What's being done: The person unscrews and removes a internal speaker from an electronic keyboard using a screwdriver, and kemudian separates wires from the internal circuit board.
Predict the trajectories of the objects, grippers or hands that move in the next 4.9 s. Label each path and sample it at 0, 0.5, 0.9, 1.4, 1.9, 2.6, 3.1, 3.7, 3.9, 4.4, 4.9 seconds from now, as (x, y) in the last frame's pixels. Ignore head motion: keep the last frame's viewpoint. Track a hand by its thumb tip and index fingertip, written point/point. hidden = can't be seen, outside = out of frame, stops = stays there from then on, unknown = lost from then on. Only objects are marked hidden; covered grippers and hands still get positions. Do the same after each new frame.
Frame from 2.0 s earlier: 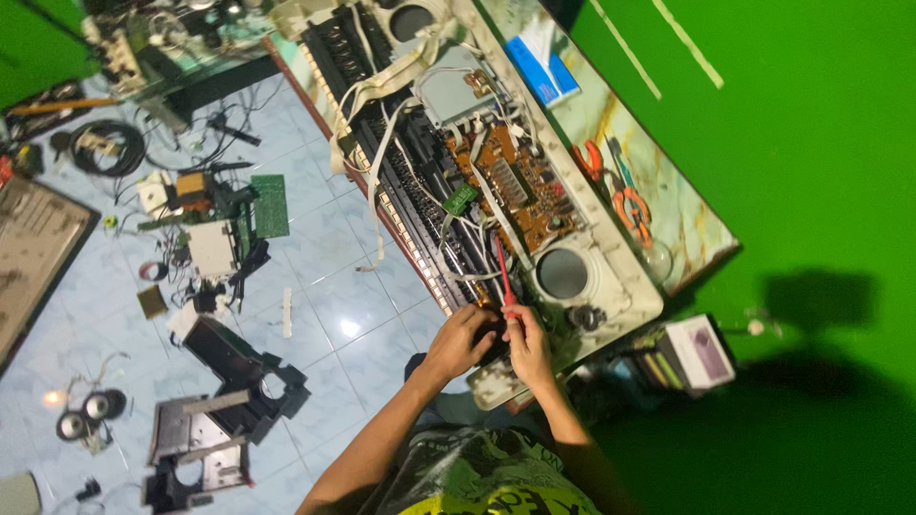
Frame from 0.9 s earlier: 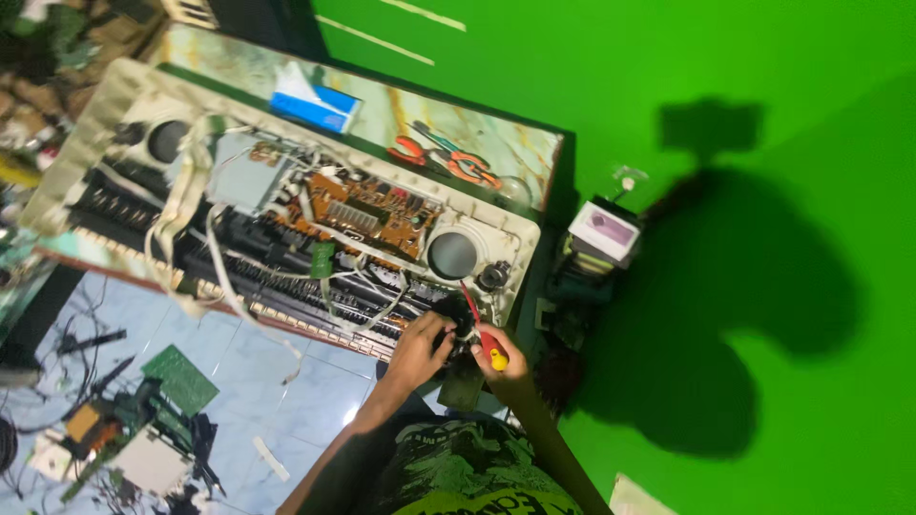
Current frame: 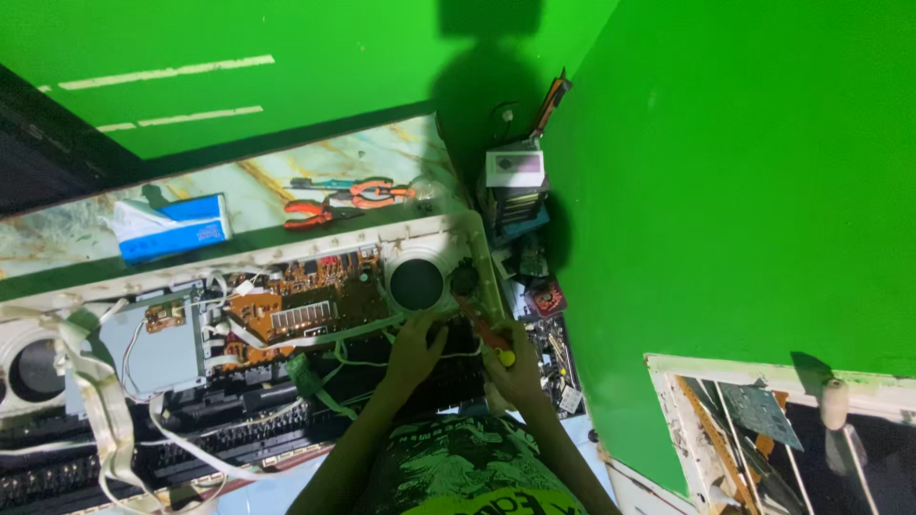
red screwdriver with yellow cap: (487, 332) (492, 321) (503, 319) (505, 318) (504, 320) (494, 319) (473, 320) (467, 316) (468, 317) (468, 316) (459, 321)
right hand: (486, 350)/(497, 325) (495, 332)/(499, 313) (507, 325)/(512, 313) (506, 320)/(512, 312) (503, 320)/(512, 309) (495, 325)/(494, 314) (469, 327)/(473, 317) (455, 324)/(468, 311) (456, 325)/(470, 311) (458, 322)/(470, 311) (448, 331)/(458, 313)

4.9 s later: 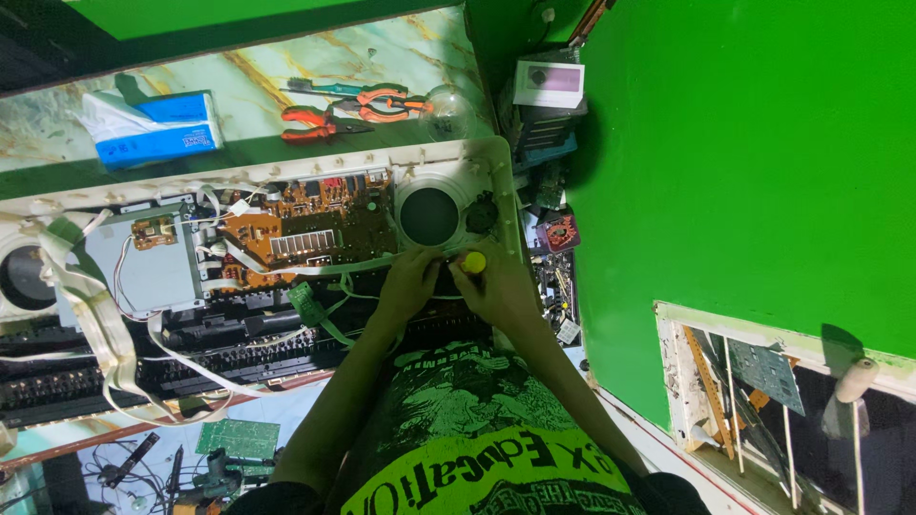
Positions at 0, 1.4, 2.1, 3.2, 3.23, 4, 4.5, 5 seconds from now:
red screwdriver with yellow cap: (467, 260) (461, 265) (453, 267) (439, 261) (439, 261) (442, 255) (433, 264) (432, 265)
left hand: (436, 262)/(439, 254) (456, 271)/(458, 255) (454, 273)/(452, 268) (440, 264)/(442, 248) (441, 263)/(441, 247) (443, 265)/(437, 245) (439, 266)/(442, 239) (428, 263)/(432, 248)
right hand: (454, 271)/(466, 252) (451, 259)/(464, 241) (438, 266)/(455, 238) (432, 266)/(428, 236) (430, 263)/(430, 233) (430, 261)/(443, 236) (426, 270)/(429, 251) (422, 281)/(423, 246)

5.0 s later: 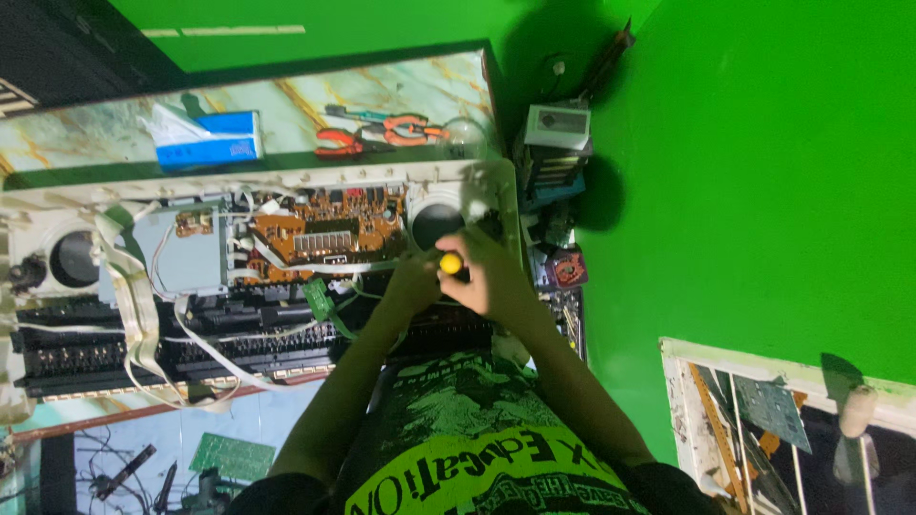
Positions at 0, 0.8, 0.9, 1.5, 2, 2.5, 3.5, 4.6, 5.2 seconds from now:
red screwdriver with yellow cap: (449, 263) (454, 260) (452, 259) (454, 256) (456, 262) (456, 255) (455, 256) (465, 261) (470, 258)
right hand: (439, 278)/(443, 245) (452, 265)/(441, 236) (451, 265)/(439, 241) (444, 265)/(446, 242) (447, 266)/(447, 242) (457, 262)/(450, 238) (458, 263)/(454, 235) (469, 264)/(469, 241) (475, 262)/(475, 236)

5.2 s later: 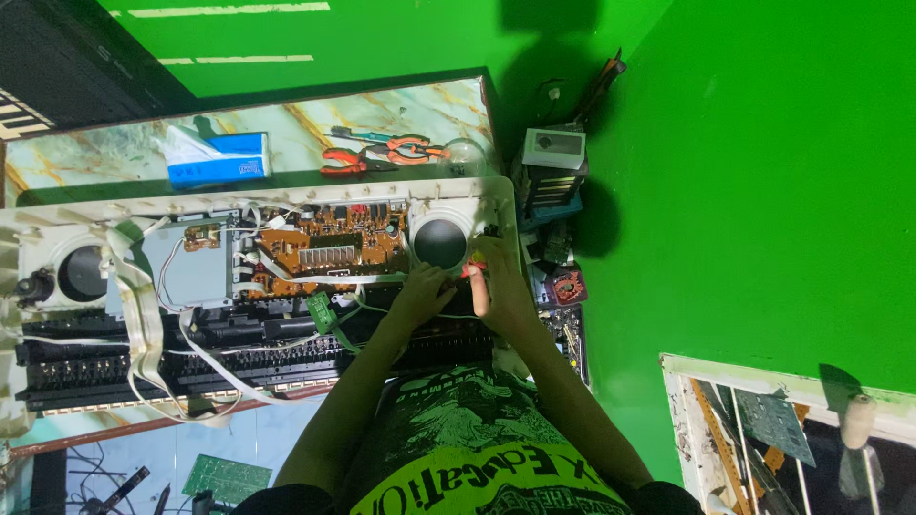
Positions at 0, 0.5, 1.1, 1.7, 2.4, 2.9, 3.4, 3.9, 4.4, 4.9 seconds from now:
red screwdriver with yellow cap: (471, 267) (471, 268) (490, 274) (485, 276) (478, 289) (471, 291) (476, 290) (492, 286) stops
right hand: (475, 272)/(475, 245) (477, 271)/(476, 245) (496, 274)/(495, 249) (491, 275)/(487, 251) (484, 296)/(472, 277) (478, 298)/(465, 282) (483, 294)/(473, 283) (500, 285)/(494, 276) (497, 283)/(491, 272) (496, 280)/(490, 269)

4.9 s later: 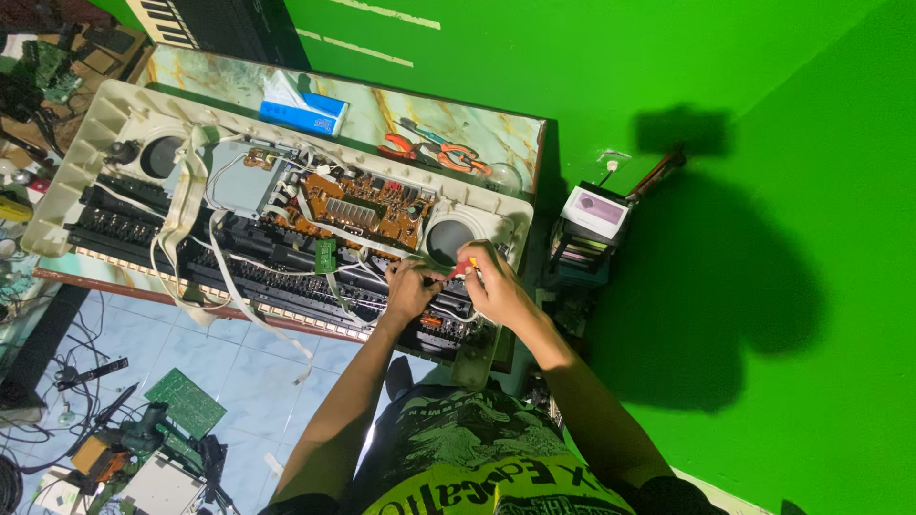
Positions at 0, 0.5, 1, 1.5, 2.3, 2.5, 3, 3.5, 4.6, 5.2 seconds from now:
right hand: (466, 269)/(463, 256) (465, 271)/(462, 258) (461, 275)/(457, 265) (458, 280)/(453, 271) (461, 277)/(457, 267) (462, 277)/(457, 268) (456, 273)/(453, 264) (457, 275)/(452, 262) (451, 270)/(444, 249) (456, 267)/(450, 237)

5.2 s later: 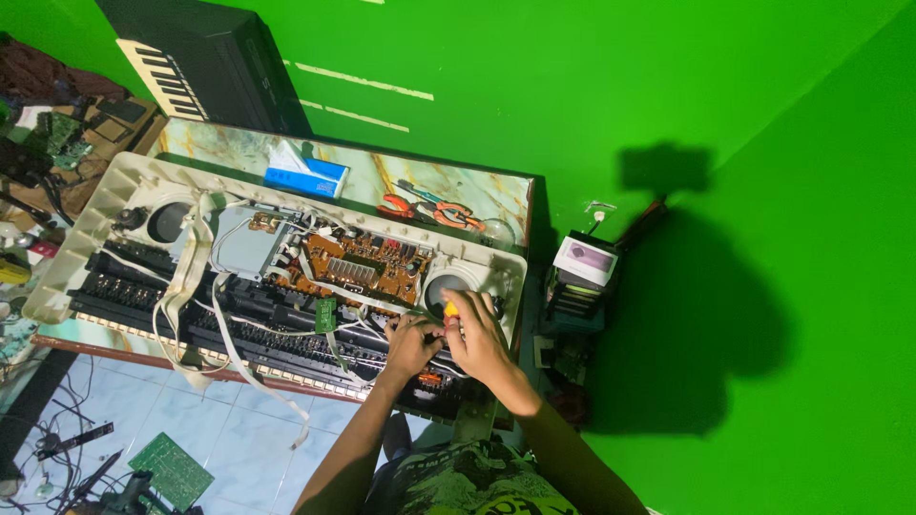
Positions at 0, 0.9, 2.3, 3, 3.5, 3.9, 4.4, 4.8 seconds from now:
red screwdriver with yellow cap: (448, 312) (448, 315) (444, 334) (412, 329) (418, 359) (418, 359) hidden hidden
left hand: (443, 344)/(442, 333) (443, 346)/(443, 331) (433, 329)/(428, 328) (401, 322)/(405, 317) (418, 284)/(420, 277) (448, 238)/(442, 234) (459, 247)/(454, 242) (451, 259)/(455, 249)
right hand: (451, 320)/(445, 292) (447, 321)/(442, 295) (449, 348)/(466, 343) (409, 354)/(423, 324) (439, 308)/(451, 294) (473, 250)/(483, 236) (485, 244)/(490, 234) (484, 255)/(486, 247)

